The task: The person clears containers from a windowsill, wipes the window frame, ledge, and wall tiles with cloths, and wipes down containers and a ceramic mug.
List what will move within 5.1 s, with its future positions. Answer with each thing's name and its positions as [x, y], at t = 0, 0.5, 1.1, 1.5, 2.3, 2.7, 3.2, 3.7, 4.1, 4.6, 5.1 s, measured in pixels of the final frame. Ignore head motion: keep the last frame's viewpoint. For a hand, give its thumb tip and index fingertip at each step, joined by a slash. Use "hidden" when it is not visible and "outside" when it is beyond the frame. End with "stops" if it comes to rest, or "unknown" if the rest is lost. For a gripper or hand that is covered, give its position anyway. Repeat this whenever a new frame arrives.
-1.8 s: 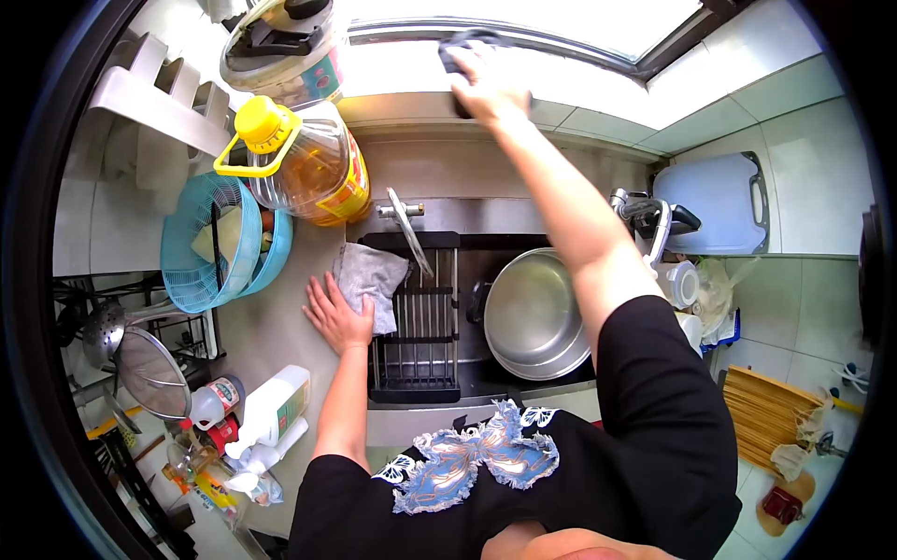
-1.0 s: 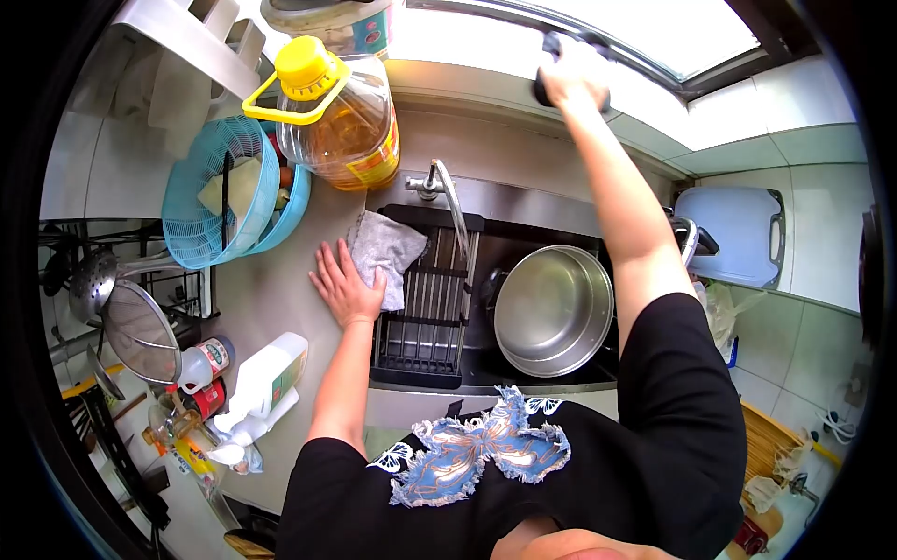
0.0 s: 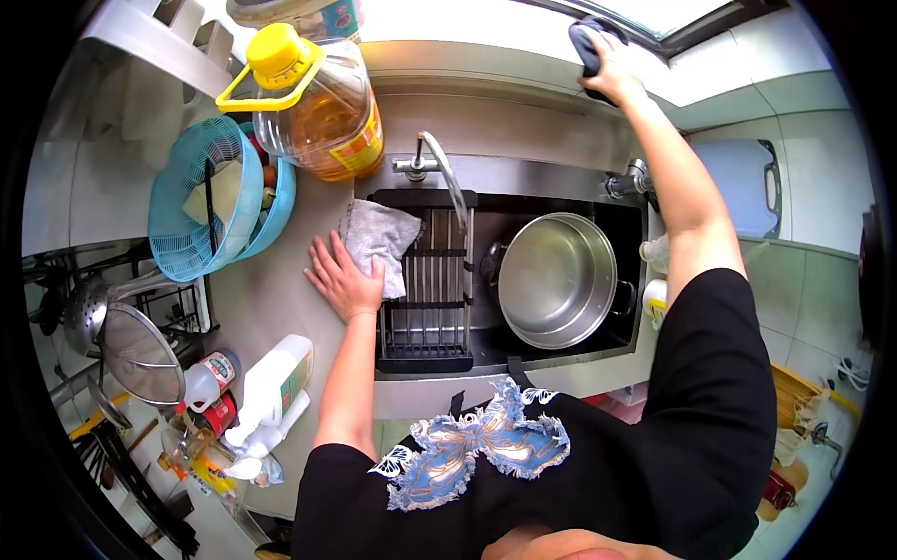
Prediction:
dark gray and pink cleaning cloth: [594, 52] [480, 29] [653, 77] [591, 94] [674, 386] [595, 429] [602, 412] [621, 432] [630, 435] [613, 485] [606, 471]
left hand: [374, 258]/[332, 233] [371, 259]/[333, 233] [370, 258]/[333, 232] [371, 257]/[332, 234] [497, 315]/[507, 301] [602, 443]/[606, 404] [584, 434]/[592, 413] [570, 449]/[576, 429] [554, 461]/[575, 438] [624, 498]/[634, 497] [629, 486]/[633, 484]
right hand: [579, 72]/[578, 28] [496, 55]/[469, 12] [642, 84]/[656, 68] [607, 100]/[604, 80] [700, 400]/[693, 380] [601, 464]/[638, 395] [591, 432]/[607, 386] [692, 404]/[681, 395] [698, 404]/[699, 391] [654, 457]/[648, 436] [637, 450]/[638, 422]

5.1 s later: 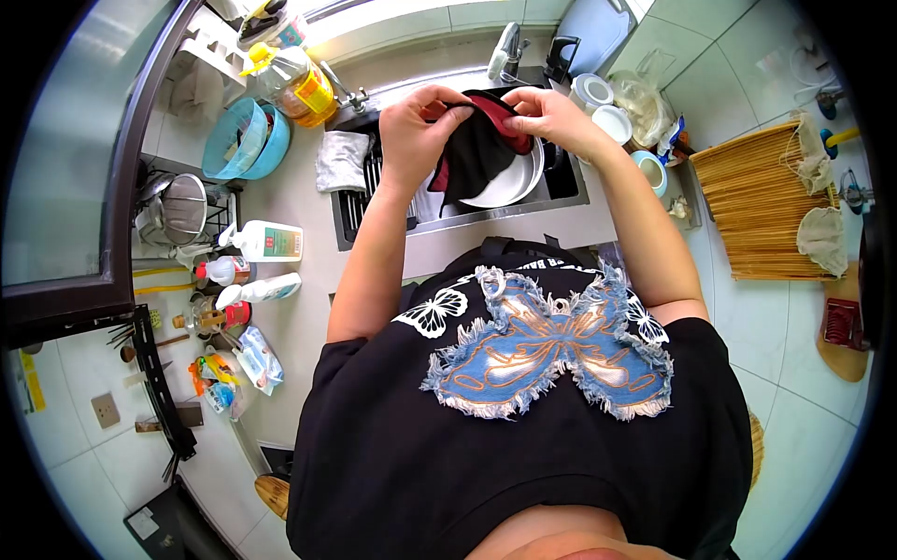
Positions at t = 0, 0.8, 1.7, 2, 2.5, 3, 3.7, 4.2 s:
dark gray and pink cleaning cloth: [476, 144] [474, 117] [448, 168] [458, 163] [453, 106] [415, 109] outside hidden
left hand: [467, 111]/[463, 105] [411, 73]/[410, 57] [426, 163]/[420, 126] [421, 161]/[419, 143] [400, 81]/[386, 62] [375, 106]/[405, 78] outside unknown
right hand: [503, 124]/[499, 114] [524, 68]/[510, 47] [476, 148]/[473, 115] [491, 161]/[487, 138] [473, 66]/[487, 71] [439, 58]/[435, 30] unknown

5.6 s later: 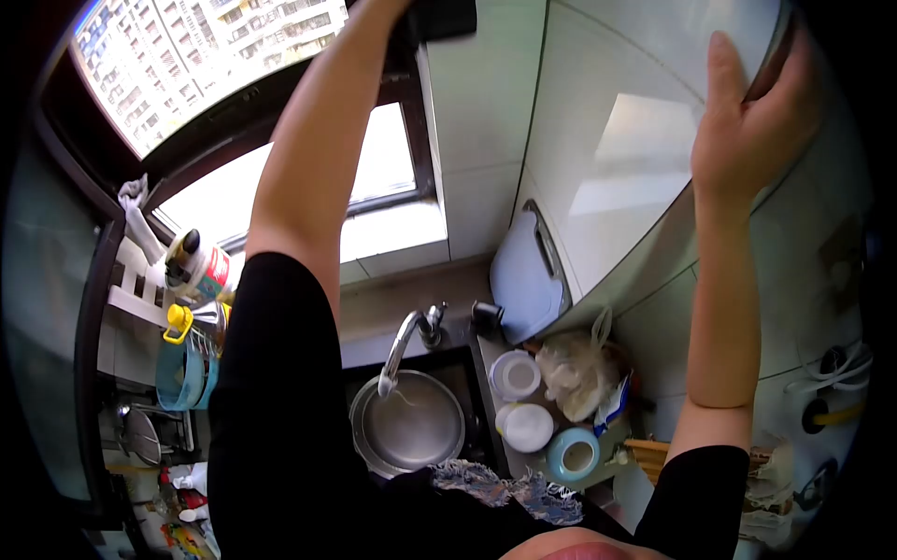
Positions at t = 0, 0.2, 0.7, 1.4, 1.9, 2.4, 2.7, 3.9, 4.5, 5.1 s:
dark gray and pink cleaning cloth: hidden [453, 150] [450, 143] outside [442, 1] [466, 104] [443, 219] [333, 249] [416, 244] [415, 248]

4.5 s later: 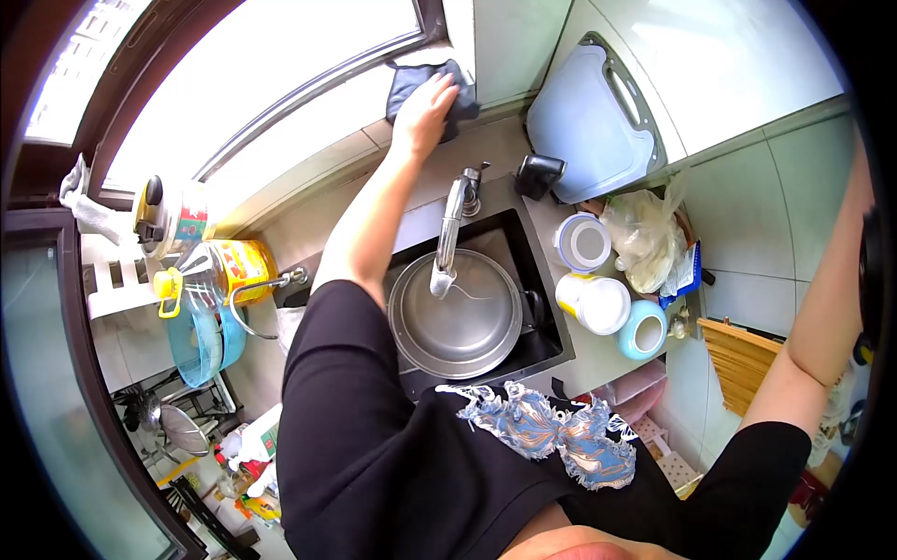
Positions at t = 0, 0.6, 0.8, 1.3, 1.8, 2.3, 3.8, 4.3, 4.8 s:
dark gray and pink cleaning cloth: [432, 97] [432, 101] [400, 107] [408, 105] [393, 115] [435, 96] [466, 109] [381, 144] [307, 185]
left hand: [441, 115]/[453, 88] [438, 114]/[456, 85] [413, 111]/[429, 85] [418, 115]/[435, 88] [404, 132]/[420, 93] [459, 102]/[459, 73] [471, 114]/[500, 97] unknown

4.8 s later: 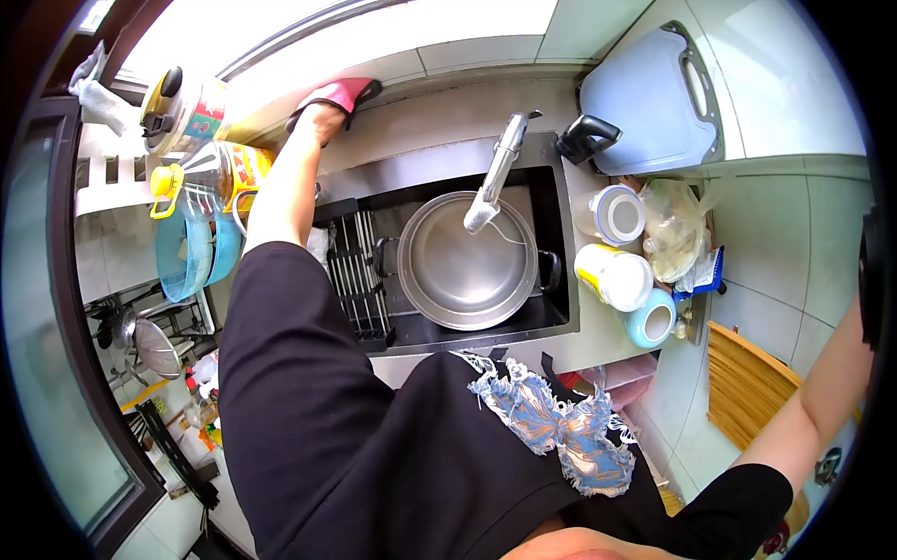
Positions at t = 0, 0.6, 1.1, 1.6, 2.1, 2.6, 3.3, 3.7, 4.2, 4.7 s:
dark gray and pink cleaning cloth: [338, 98] [372, 191] [397, 397] [373, 434] [354, 448] [341, 427] [348, 459] [367, 479] [406, 439] [446, 393]
left hand: [330, 109]/[334, 99] [348, 191]/[341, 157] [337, 420]/[370, 393] [326, 448]/[326, 432] [294, 463]/[294, 452] [289, 406]/[285, 388] [317, 491]/[310, 481] [344, 491]/[327, 469] [325, 473]/[320, 468] [395, 438]/[395, 433]

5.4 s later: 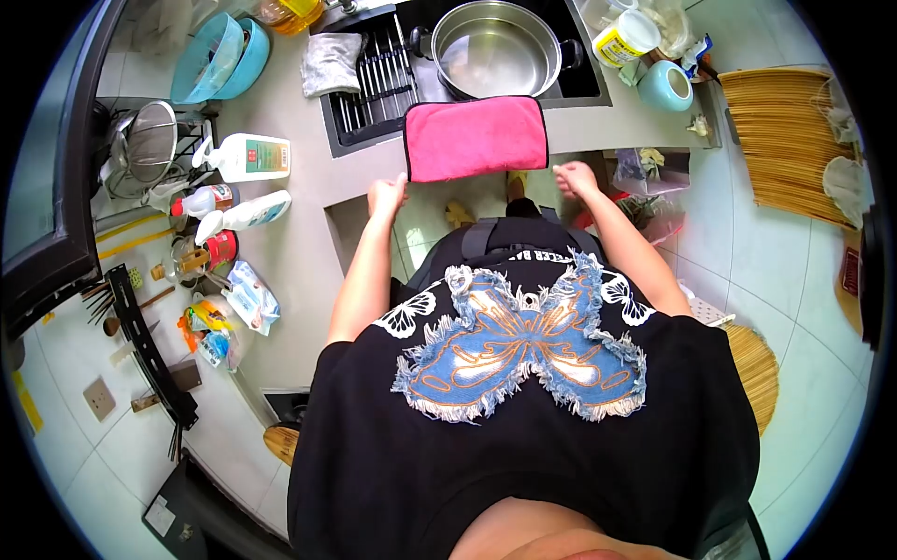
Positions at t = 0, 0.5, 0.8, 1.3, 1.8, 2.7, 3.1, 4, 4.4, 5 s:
dark gray and pink cleaning cloth: [475, 139] [481, 130] [462, 80] [465, 139] [492, 115] [502, 98] [495, 72] outside outside outside
left hand: [407, 169]/[405, 184] [418, 163]/[420, 164] [371, 100]/[372, 99] [408, 189]/[406, 189] [520, 143]/[521, 135] [522, 95]/[525, 105] [427, 48]/[423, 47] [396, 107]/[391, 96] [400, 107]/[399, 101] [399, 109]/[397, 103]
right hand: [550, 164]/[556, 169] [543, 136]/[542, 139] [550, 49]/[544, 53] [530, 149]/[534, 154] [533, 147]/[527, 151] [507, 140]/[516, 74] [515, 45]/[500, 47] outside outside outside

